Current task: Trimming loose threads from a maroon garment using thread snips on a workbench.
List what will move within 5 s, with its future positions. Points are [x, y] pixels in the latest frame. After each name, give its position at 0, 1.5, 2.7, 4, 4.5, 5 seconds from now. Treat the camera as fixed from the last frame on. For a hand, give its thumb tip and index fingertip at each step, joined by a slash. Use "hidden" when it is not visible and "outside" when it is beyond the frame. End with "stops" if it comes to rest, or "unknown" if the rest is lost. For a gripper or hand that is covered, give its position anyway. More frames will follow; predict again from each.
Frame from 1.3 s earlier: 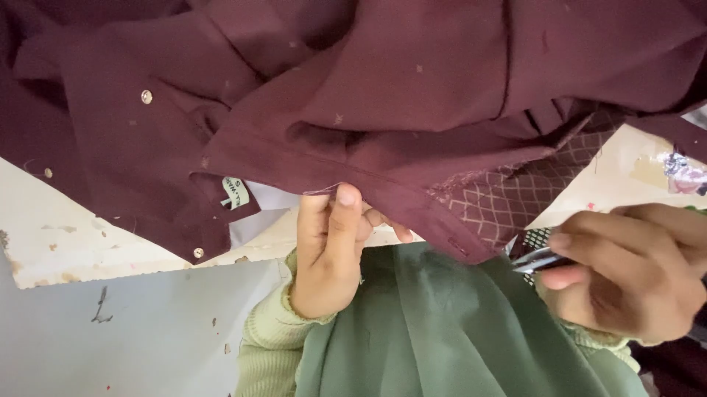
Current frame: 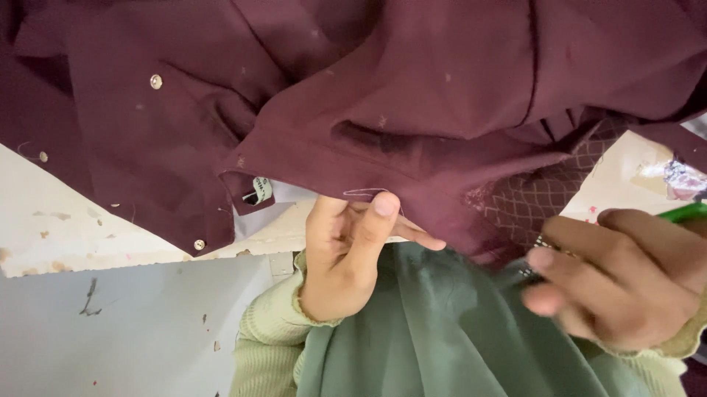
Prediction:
maroon garment with pale grey lining: [342, 105] [368, 101] [372, 96] [305, 129] [391, 110] [431, 101]
green-handled thread snips: [591, 245] [586, 295] [653, 238] [489, 227] hidden hidden
left hand: [388, 203]/[385, 191] [471, 259]/[482, 221] [462, 249]/[433, 193] unknown
right hand: [534, 303]/[528, 246] [563, 239]/[528, 237] [578, 192]/[569, 189] [457, 241]/[472, 124] unknown

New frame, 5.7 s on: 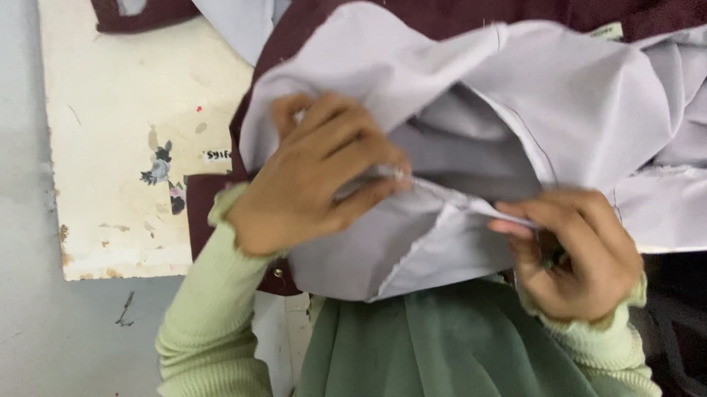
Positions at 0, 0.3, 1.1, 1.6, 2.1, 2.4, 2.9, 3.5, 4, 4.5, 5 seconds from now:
maroon garment with pale grey lining: [453, 127] [460, 127] [417, 118] [415, 123] [439, 138] [459, 142] [460, 135] [439, 138] [432, 141] stops
green-handled thread snips: [552, 256] [523, 273] [509, 208] [543, 272] [583, 334] [536, 319] [567, 369] [533, 265] [574, 278] [541, 296] [496, 316]
left hand: [405, 182]/[401, 168] [414, 210]/[408, 193] [399, 250]/[387, 155] [385, 228]/[396, 172] [429, 269]/[365, 259] [444, 265]/[396, 267] [444, 262]/[382, 238] [437, 279]/[382, 246] [438, 288]/[393, 248] [376, 283]/[405, 285] [403, 272]/[419, 275]
right hand: [505, 217]/[516, 199] [446, 255]/[479, 194] [510, 211]/[500, 185] [499, 314]/[497, 220] [526, 265]/[534, 255] [462, 256]/[476, 245] [500, 307]/[514, 304] [518, 274]/[524, 242] [511, 277]/[533, 242] [480, 281]/[488, 225] [451, 265]/[457, 252]

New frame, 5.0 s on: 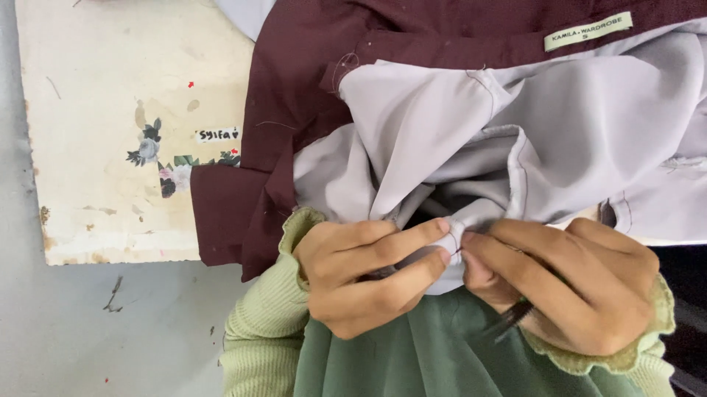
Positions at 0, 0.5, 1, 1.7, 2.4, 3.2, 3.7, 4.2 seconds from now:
maroon garment with pale grey lining: [453, 121] [446, 123] [451, 120] [448, 122] [440, 117] [404, 127] [419, 129] [477, 68]
green-handled thread snips: [517, 313] [540, 272] [519, 259] [559, 238] [585, 224] [479, 221] [560, 284] outside
left hand: [421, 266]/[434, 269] [414, 261]/[416, 281] [414, 260]/[421, 279] [392, 257]/[387, 241] [340, 179]/[338, 178] [428, 229]/[404, 183] [377, 219]/[376, 243] [151, 96]/[139, 92]
right hand: [468, 258]/[474, 244] [557, 301]/[544, 246] [512, 255]/[503, 236] [482, 236]/[472, 218] [561, 214]/[541, 178] [461, 211]/[446, 183] [515, 257]/[514, 236] [675, 158]/outside

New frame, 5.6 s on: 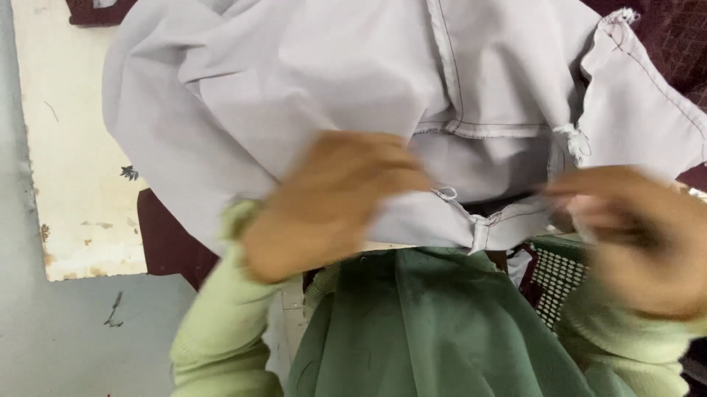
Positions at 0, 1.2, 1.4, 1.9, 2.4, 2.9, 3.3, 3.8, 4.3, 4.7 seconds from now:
maroon garment with pale grey lining: [398, 110] [390, 93] [386, 96] [413, 94] [433, 101] [442, 99] [424, 98] [400, 99] [388, 99] [381, 106]
green-handled thread snips: [630, 234] [539, 181] [511, 180] [562, 181] [623, 232] [593, 261] [587, 272] [555, 262] [550, 230] [577, 276]
left hand: [383, 206]/[416, 175] [409, 193]/[452, 185] [406, 190]/[455, 183] [406, 196]/[446, 173] [488, 211]/[493, 204] [492, 219]/[500, 207] [477, 212]/[480, 200] [460, 210]/[469, 208] [461, 222]/[468, 220] [397, 213]/[402, 250]
right hand: [595, 208]/[576, 192] [528, 199]/[547, 145] [480, 191]/[530, 149] [554, 197]/[604, 151] [557, 217]/[560, 198] [509, 221]/[526, 204] [522, 230]/[523, 213] [555, 318]/[530, 231] [527, 237]/[522, 197] [489, 253]/[518, 222]

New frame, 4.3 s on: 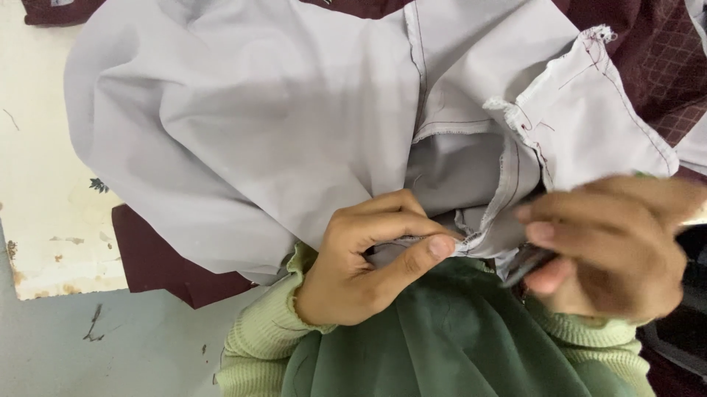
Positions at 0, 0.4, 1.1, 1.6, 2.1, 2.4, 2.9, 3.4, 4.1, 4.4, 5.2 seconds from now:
maroon garment with pale grey lining: [370, 116] [364, 120] [376, 119] [367, 124] [360, 133] [347, 141] [352, 145] [365, 124] [371, 118] [349, 115] [338, 122]
green-handled thread snips: [541, 256] [569, 304] [503, 348] [522, 251] [541, 206] [558, 231] hidden hidden [542, 255] [522, 198] [524, 238]
left hand: [449, 251]/[456, 246] [382, 238]/[388, 274] [436, 242]/[441, 261] [422, 251]/[432, 269] [387, 239]/[363, 233] [363, 228]/[359, 225] [369, 233]/[367, 241] [277, 209]/[275, 205] [460, 216]/[472, 224] [455, 226]/[441, 203] [434, 232]/[413, 162]
right hand: [517, 262]/[512, 219] [479, 276]/[509, 245] [451, 316]/[462, 292] [494, 263]/[495, 239] [478, 220]/[506, 181] [505, 230]/[516, 196] [458, 213]/[455, 190] unknown

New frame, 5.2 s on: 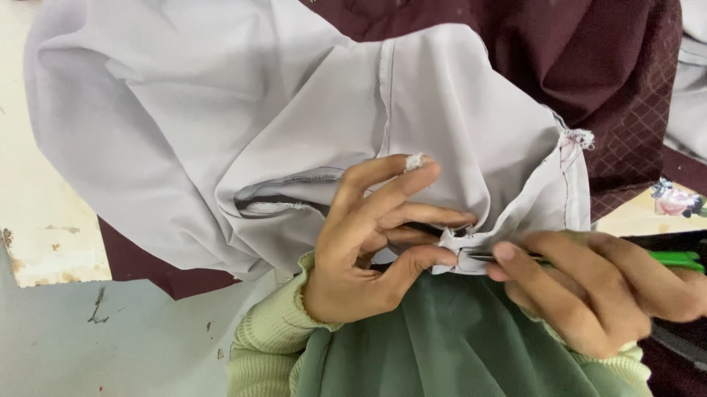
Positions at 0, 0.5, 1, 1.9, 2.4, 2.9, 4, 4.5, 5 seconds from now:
maroon garment with pale grey lining: [348, 127] [357, 129] [355, 131] [343, 141] [344, 140] [338, 139] [340, 138] stops
green-handled thread snips: [547, 258] [506, 295] [552, 276] [529, 298] [557, 325] [550, 264] [559, 304] [519, 235] [597, 313]
left hand: [450, 249]/[431, 176] [450, 233]/[412, 156] [452, 260]/[448, 254] [424, 270]/[425, 258] [433, 274]/[425, 263] [422, 271]/[410, 264] [431, 266]/[430, 257] [418, 252]/[420, 246] [398, 238]/[399, 237]
right hand: [496, 273]/[506, 242] [454, 252]/[475, 243] [490, 275]/[477, 265] [493, 298]/[512, 259] [501, 280]/[510, 270] [509, 306]/[508, 257] [480, 281]/[486, 267] [486, 255]/[487, 239] [542, 289]/[549, 261]

